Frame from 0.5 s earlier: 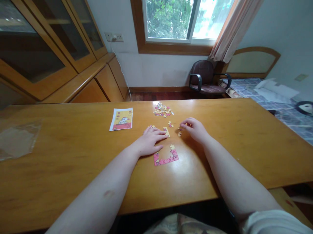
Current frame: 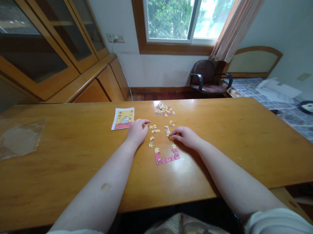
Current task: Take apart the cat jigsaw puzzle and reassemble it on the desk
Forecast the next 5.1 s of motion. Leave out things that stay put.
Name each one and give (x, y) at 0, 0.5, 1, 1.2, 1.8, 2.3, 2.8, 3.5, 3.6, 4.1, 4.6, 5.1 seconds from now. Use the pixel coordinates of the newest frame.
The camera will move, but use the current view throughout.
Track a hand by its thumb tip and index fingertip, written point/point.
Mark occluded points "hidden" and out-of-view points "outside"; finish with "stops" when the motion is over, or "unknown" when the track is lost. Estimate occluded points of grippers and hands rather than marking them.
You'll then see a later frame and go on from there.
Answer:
left hand: (147, 125)/(150, 124) (147, 126)/(150, 125) (149, 128)/(150, 125) (149, 128)/(150, 125) (149, 127)/(151, 127) (149, 128)/(151, 126) (149, 127)/(151, 126) (163, 144)/(168, 136) stops
right hand: (172, 136)/(170, 137) (171, 137)/(169, 137) (170, 140)/(169, 140) (175, 134)/(172, 134) (182, 125)/(179, 126) (180, 129)/(176, 129) (179, 130)/(177, 131) (172, 140)/(171, 139) (172, 141)/(171, 139) (173, 138)/(171, 138) stops

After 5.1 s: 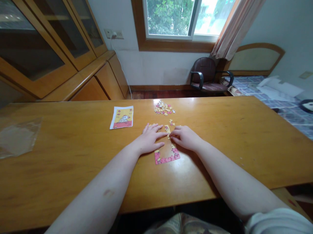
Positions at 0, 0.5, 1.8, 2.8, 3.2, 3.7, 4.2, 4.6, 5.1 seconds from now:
yellow puzzle piece: (181, 133) (181, 133) (181, 132) (171, 141) stops
left hand: (164, 144)/(168, 135) (156, 129)/(159, 126) (159, 132)/(162, 130) (165, 146)/(170, 139) (165, 146)/(170, 138) (164, 147)/(170, 144) (165, 148)/(171, 144) (165, 148)/(172, 141) (164, 151)/(174, 143)
right hand: (172, 137)/(169, 138) (187, 124)/(183, 124) (181, 130)/(179, 128) (175, 141)/(173, 139) stops

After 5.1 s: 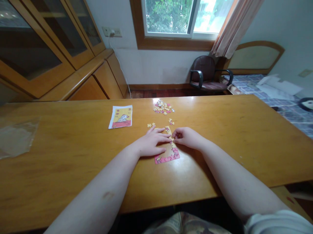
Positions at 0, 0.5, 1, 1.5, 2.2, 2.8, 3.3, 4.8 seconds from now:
left hand: (164, 150)/(174, 142) (164, 150)/(173, 144) (164, 147)/(172, 140) (164, 143)/(170, 140) (153, 126)/(156, 126) (151, 125)/(153, 125) (154, 130)/(155, 130) (160, 129)/(162, 127)
right hand: (175, 141)/(173, 139) (174, 141)/(173, 139) (174, 139)/(173, 139) (173, 141)/(173, 139) (174, 151)/(171, 145) (174, 139)/(174, 137) (177, 129)/(177, 130) (176, 127)/(175, 127)

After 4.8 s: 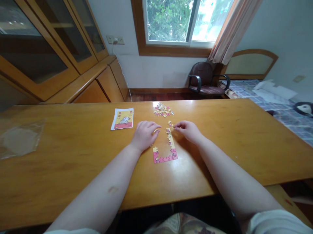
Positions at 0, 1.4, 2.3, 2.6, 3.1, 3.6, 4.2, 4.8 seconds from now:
yellow puzzle piece: (173, 127) (165, 126) (166, 130) stops
left hand: (159, 130)/(161, 128) (164, 128)/(164, 126) (164, 130)/(163, 130) (164, 130)/(163, 129) (164, 129)/(162, 129) (151, 125)/(151, 125) (153, 131)/(152, 129) (146, 124)/(148, 123)
right hand: (174, 128)/(174, 128) (166, 124)/(170, 120) (169, 119)/(170, 119) (170, 118)/(172, 122) (166, 123)/(168, 128) (175, 115)/(174, 120) (174, 119)/(173, 121) (173, 119)/(173, 121)

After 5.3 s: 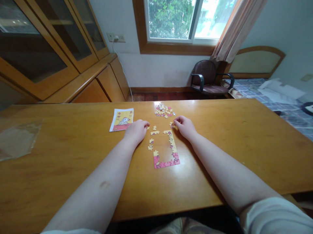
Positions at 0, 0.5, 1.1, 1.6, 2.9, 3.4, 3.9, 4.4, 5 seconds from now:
yellow puzzle piece: (148, 127) (148, 128) (162, 131) stops
left hand: (147, 126)/(149, 126) (148, 128)/(147, 129) (160, 131)/(160, 131) (161, 131)/(162, 131) (159, 133)/(159, 133) (160, 133)/(162, 133) (159, 134)/(163, 135) (162, 134)/(165, 133) (149, 124)/(152, 122)
right hand: (175, 121)/(175, 123) (175, 122)/(175, 123) (173, 122)/(172, 124) (168, 130)/(166, 131) (162, 135)/(162, 133) (169, 132)/(165, 133) (174, 124)/(170, 125) (176, 123)/(172, 122) (167, 133)/(164, 135)

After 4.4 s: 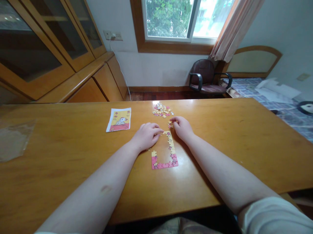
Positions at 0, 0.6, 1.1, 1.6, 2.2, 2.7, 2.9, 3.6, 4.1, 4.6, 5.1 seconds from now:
yellow patterned puzzle piece: (149, 141) (149, 141) (149, 141) (149, 141) (148, 140) (146, 138) hidden hidden hidden (157, 137) (156, 139)
left hand: (160, 134)/(163, 133) (146, 123)/(150, 122) (150, 127)/(153, 127) (150, 127)/(152, 125) (146, 140)/(150, 141) (145, 137)/(147, 137) (146, 136)/(148, 136) (153, 132)/(154, 131) (158, 132)/(156, 132) (155, 137)/(155, 138) (155, 136)/(154, 135)
right hand: (175, 122)/(170, 121) (165, 133)/(162, 134) (165, 132)/(162, 132) (169, 125)/(166, 126) (175, 122)/(171, 121) (174, 127)/(173, 128) (174, 128)/(174, 129) (171, 127)/(170, 126) (162, 131)/(161, 131) (158, 139)/(157, 138) (160, 135)/(159, 136)

